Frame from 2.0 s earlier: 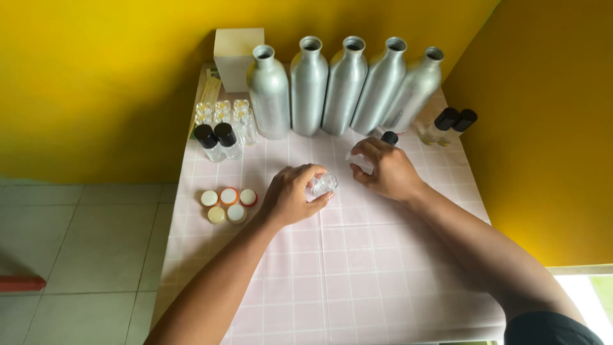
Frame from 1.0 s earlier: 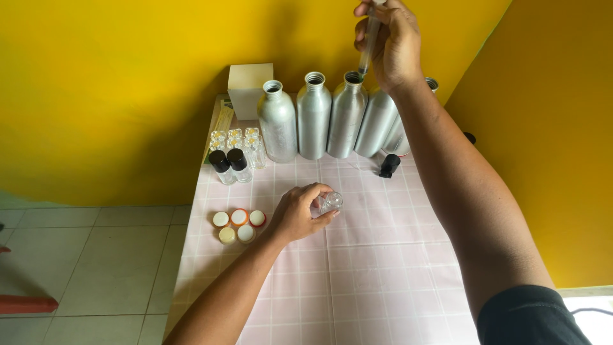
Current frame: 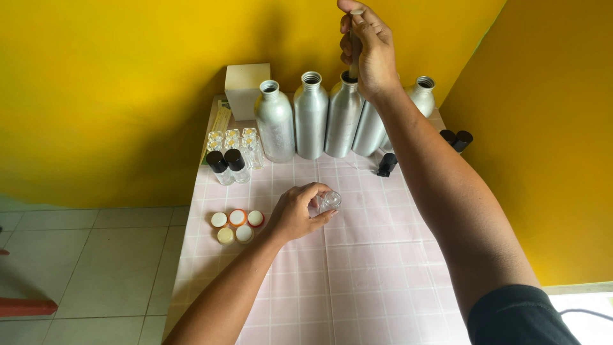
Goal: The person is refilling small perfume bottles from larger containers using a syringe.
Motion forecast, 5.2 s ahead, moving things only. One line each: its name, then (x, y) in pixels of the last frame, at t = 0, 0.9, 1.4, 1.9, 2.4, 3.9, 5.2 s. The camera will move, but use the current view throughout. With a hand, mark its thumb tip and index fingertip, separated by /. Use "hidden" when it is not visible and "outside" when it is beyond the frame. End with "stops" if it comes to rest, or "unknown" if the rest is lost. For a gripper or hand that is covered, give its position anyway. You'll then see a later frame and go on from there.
right hand: (356, 19)/(341, 8) (355, 18)/(342, 12) (358, 19)/(344, 15) (356, 19)/(342, 16) (359, 18)/(345, 16) (368, 13)/(357, 19) (368, 13)/(357, 15)

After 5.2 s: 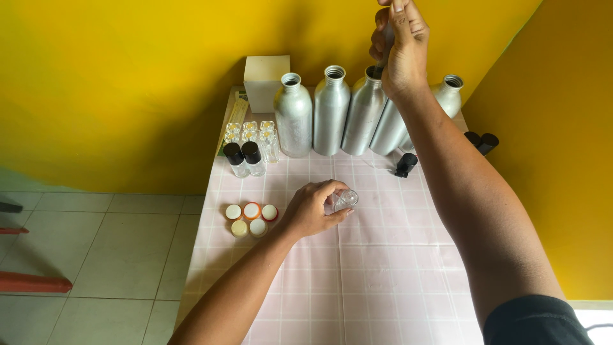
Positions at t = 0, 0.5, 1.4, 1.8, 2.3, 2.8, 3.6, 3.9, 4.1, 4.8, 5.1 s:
clear plastic syringe with green needle hub: (388, 36) (390, 35) (395, 31) (391, 34) (391, 35) (390, 35) (391, 33) (392, 33) (396, 32) stops
right hand: (396, 5)/(384, 7) (399, 4)/(385, 4) (404, 8)/(391, 12) (402, 6)/(392, 28) (400, 8)/(387, 33) (401, 7)/(387, 30) (402, 3)/(379, 0) (403, 4)/(381, 0) (410, 3)/(387, 2) outside/(397, 18) outside/(402, 19)

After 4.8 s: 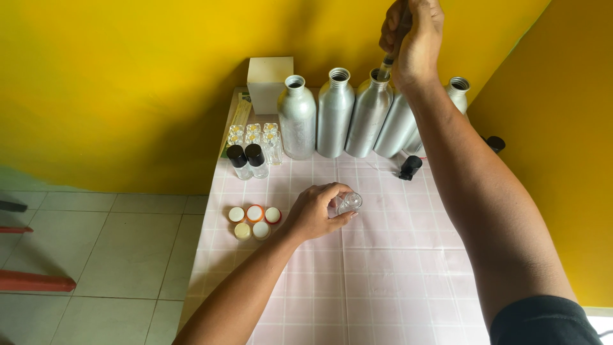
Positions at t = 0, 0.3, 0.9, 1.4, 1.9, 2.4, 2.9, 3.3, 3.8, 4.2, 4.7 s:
clear plastic syringe with green needle hub: (401, 29) (404, 29) (397, 31) (400, 33) (445, 29) (446, 143) (459, 149) (451, 151) (450, 153) stops
small clear uncapped glass perfume bottle: (345, 203) (345, 202) (344, 203) (344, 202) (344, 198) (357, 198) (367, 193) stops
left hand: (350, 216)/(349, 196) (351, 215)/(349, 195) (350, 215)/(349, 195) (350, 214)/(349, 195) (349, 212)/(349, 188) (359, 212)/(358, 190) (366, 209)/(371, 183) (366, 208)/(371, 186) (367, 208)/(370, 186) (367, 209)/(371, 187) (361, 209)/(370, 186)
right hand: outside/(402, 18) outside/(407, 19) outside/(392, 14) (414, 0)/(406, 36) outside/(485, 4) (513, 102)/(455, 135) (528, 118)/(477, 148) (511, 119)/(471, 149) (505, 125)/(470, 153) (507, 129)/(472, 156) (508, 129)/(473, 156)

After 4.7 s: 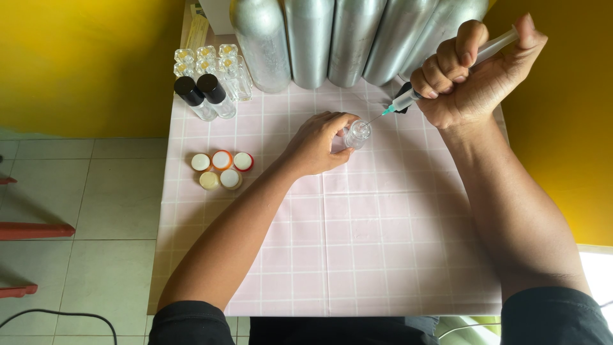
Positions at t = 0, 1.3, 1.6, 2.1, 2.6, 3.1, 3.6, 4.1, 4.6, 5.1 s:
left hand: (347, 151)/(356, 124) (352, 138)/(367, 120) (350, 135)/(368, 117) (353, 138)/(363, 119) (353, 138)/(364, 118) (353, 138)/(365, 119) (354, 140)/(365, 118) (353, 140)/(365, 119) (354, 140)/(365, 120) (352, 137)/(366, 115)

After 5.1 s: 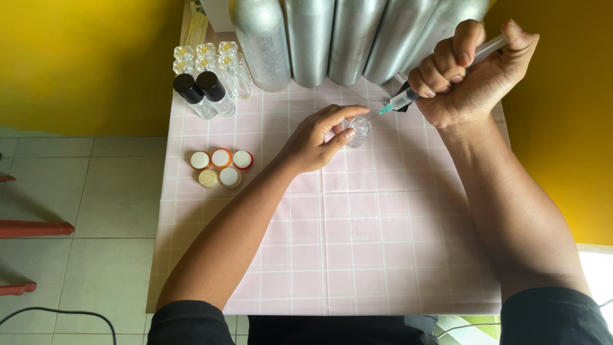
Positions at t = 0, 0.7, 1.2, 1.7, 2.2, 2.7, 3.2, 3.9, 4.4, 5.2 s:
right hand: (515, 26)/(474, 69) (514, 25)/(475, 69) (514, 25)/(475, 69) (513, 25)/(475, 68) (512, 26)/(475, 69) (511, 27)/(474, 69) (509, 29)/(475, 68) (504, 25)/(472, 67) stops

